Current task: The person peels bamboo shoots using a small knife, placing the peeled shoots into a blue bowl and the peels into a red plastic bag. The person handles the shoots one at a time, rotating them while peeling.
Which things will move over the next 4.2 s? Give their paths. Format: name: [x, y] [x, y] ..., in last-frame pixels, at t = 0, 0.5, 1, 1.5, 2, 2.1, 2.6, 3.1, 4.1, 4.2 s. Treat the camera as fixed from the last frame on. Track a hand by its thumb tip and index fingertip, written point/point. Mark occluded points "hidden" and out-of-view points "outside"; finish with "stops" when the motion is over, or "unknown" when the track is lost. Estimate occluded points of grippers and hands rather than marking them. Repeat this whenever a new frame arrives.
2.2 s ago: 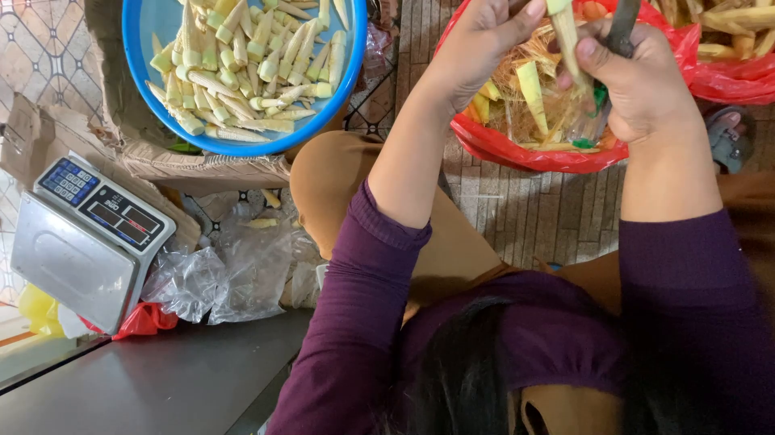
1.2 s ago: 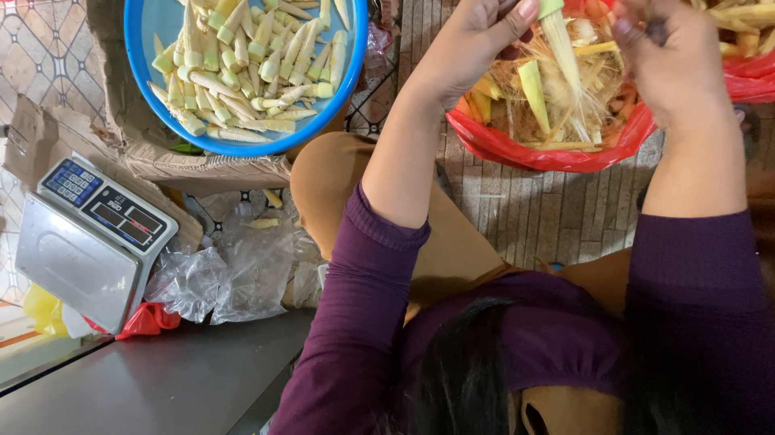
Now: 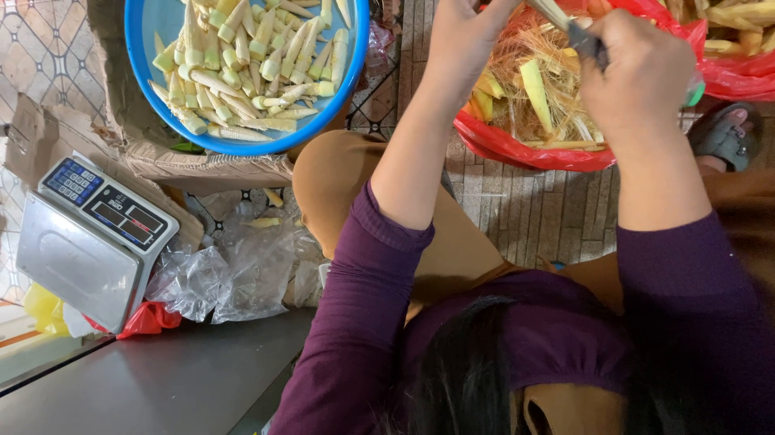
utility knife with clear and green handle: [599, 53] [616, 51] [607, 75] [622, 53] [624, 97] [628, 97] [653, 74] [659, 68] [611, 74] [612, 74]
pale bamboo shoot with green base: [549, 11] [536, 2] [558, 26] [577, 20] [601, 35] [599, 43] [609, 27] [582, 41] [541, 39] [541, 41]
left hand: outside outside outside [564, 12]/outside outside/[518, 15] outside/[515, 18] [561, 11]/outside [577, 9]/[570, 20] [556, 7]/[567, 23] [558, 11]/[566, 25]
right hand: [582, 36]/[593, 43] [587, 57]/[583, 41] [578, 43]/[594, 52] [566, 47]/[580, 28] [614, 46]/[616, 42] [609, 55]/[604, 38] [608, 48]/[620, 30] [623, 24]/[636, 15] [601, 31]/outside [600, 31]/outside

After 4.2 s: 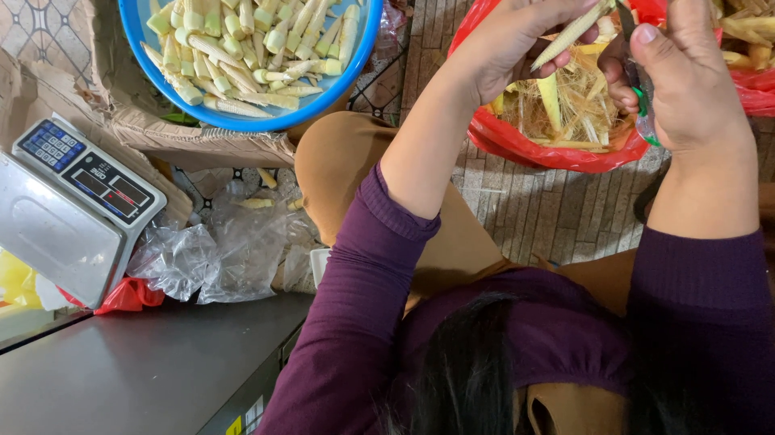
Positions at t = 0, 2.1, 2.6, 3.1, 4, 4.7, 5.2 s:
utility knife with clear and green handle: [638, 75] hidden hidden hidden outside outside outside
pale bamboo shoot with green base: [570, 34] outside outside hidden hidden hidden hidden
left hand: [592, 4]/[595, 20] outside outside [617, 48]/outside [564, 18]/[552, 4] [586, 18]/[576, 5] [692, 42]/[678, 47]

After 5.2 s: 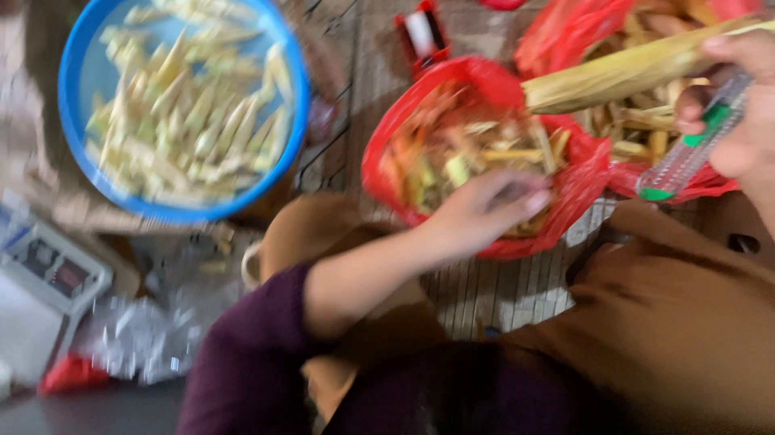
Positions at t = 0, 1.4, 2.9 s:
utility knife with clear and green handle: [702, 130] [530, 220] [464, 193]
long brownish bamboo shoot: [636, 69] [431, 184] [412, 177]
left hand: [538, 201]/[546, 184] [440, 213]/[442, 194] [405, 186]/[415, 175]
right hand: [710, 44]/[693, 54] [541, 146]/[550, 148] [424, 187]/[435, 192]

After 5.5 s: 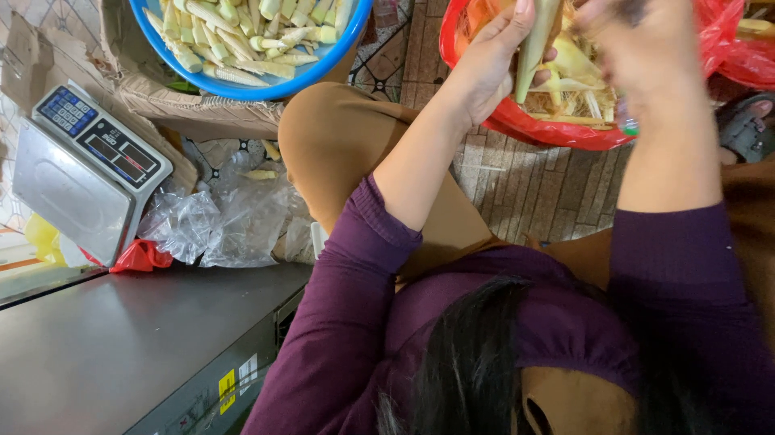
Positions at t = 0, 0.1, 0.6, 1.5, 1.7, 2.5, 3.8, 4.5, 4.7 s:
utility knife with clear and green handle: [627, 115] [600, 30] outside [604, 70] [608, 65] [604, 64] [613, 68] outside [629, 70]
long brownish bamboo shoot: [538, 36] [534, 35] [495, 32] [526, 16] [527, 19] [525, 18] [549, 8] [558, 21] [548, 9]
left hand: [529, 6]/[546, 14] [524, 1]/[544, 4] outside/[525, 6] [541, 20]/outside [546, 24]/outside [546, 19]/outside [555, 26]/outside [557, 36]/[540, 18] [545, 28]/[543, 12]
right hand: [565, 22]/[575, 10] [552, 34]/[565, 25] outside [584, 7]/[581, 17] [586, 6]/[587, 24] [589, 0]/[590, 19] [589, 4]/outside [584, 20]/outside [607, 6]/outside

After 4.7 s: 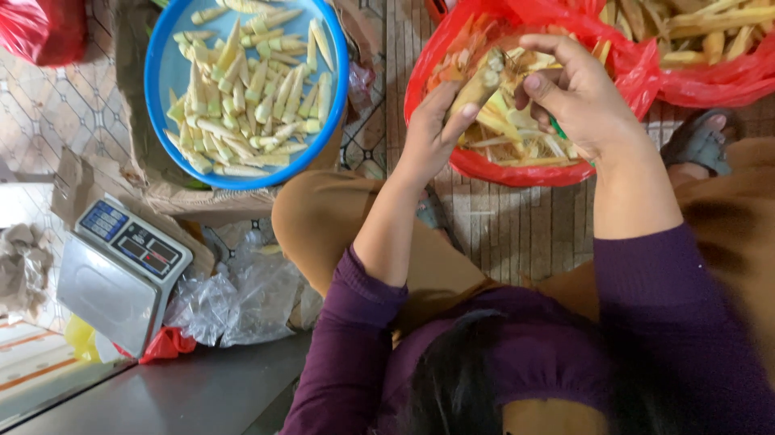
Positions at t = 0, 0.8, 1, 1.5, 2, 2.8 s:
utility knife with clear and green handle: [557, 123] [557, 132] [543, 133] [519, 130] [531, 154] [537, 135]
long brownish bamboo shoot: [477, 89] [476, 81] [484, 70] [492, 76] [496, 78] [491, 60]
left hand: [475, 105]/[477, 90] [469, 93]/[474, 69] [475, 92]/[478, 81] [486, 101]/[475, 88] [489, 104]/[479, 97] [462, 91]/[465, 79]
right hand: [522, 80]/[518, 48] [523, 104]/[512, 101] [511, 105]/[497, 98] [500, 100]/[495, 99] [500, 87]/[501, 105] [502, 99]/[495, 90]

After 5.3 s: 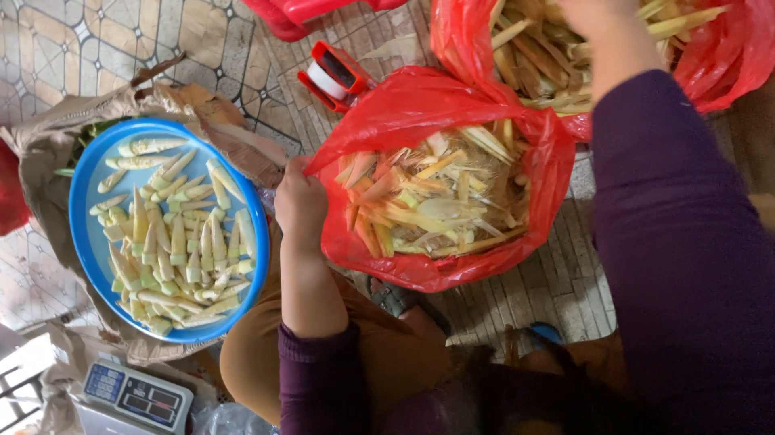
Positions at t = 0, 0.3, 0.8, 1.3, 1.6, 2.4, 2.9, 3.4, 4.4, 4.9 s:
utility knife with clear and green handle: hidden [634, 75] [415, 224] [386, 284] [374, 289] [467, 254] [417, 267] [430, 250] [487, 160] [391, 282]
yellowish bamboo shoot: hidden [610, 17] [287, 237] [335, 288] [339, 280] [333, 301] [357, 252] [376, 253] [335, 249] [322, 262]
left hand: [307, 179]/[312, 165] [324, 167]/[301, 142] [305, 258]/[309, 217] [333, 323]/[338, 261] [344, 306]/[333, 266] [314, 341]/[348, 268] [365, 285]/[355, 253] [371, 282]/[375, 259] [311, 256]/[343, 233] [321, 277]/[344, 272]
right hand: outside [610, 23]/[618, 21] [384, 241]/[374, 199] [375, 289]/[349, 240] [364, 289]/[347, 257] [408, 210]/[416, 191] [374, 241]/[385, 236] [399, 218]/[403, 225] [462, 165]/[470, 165] [366, 273]/[344, 224]

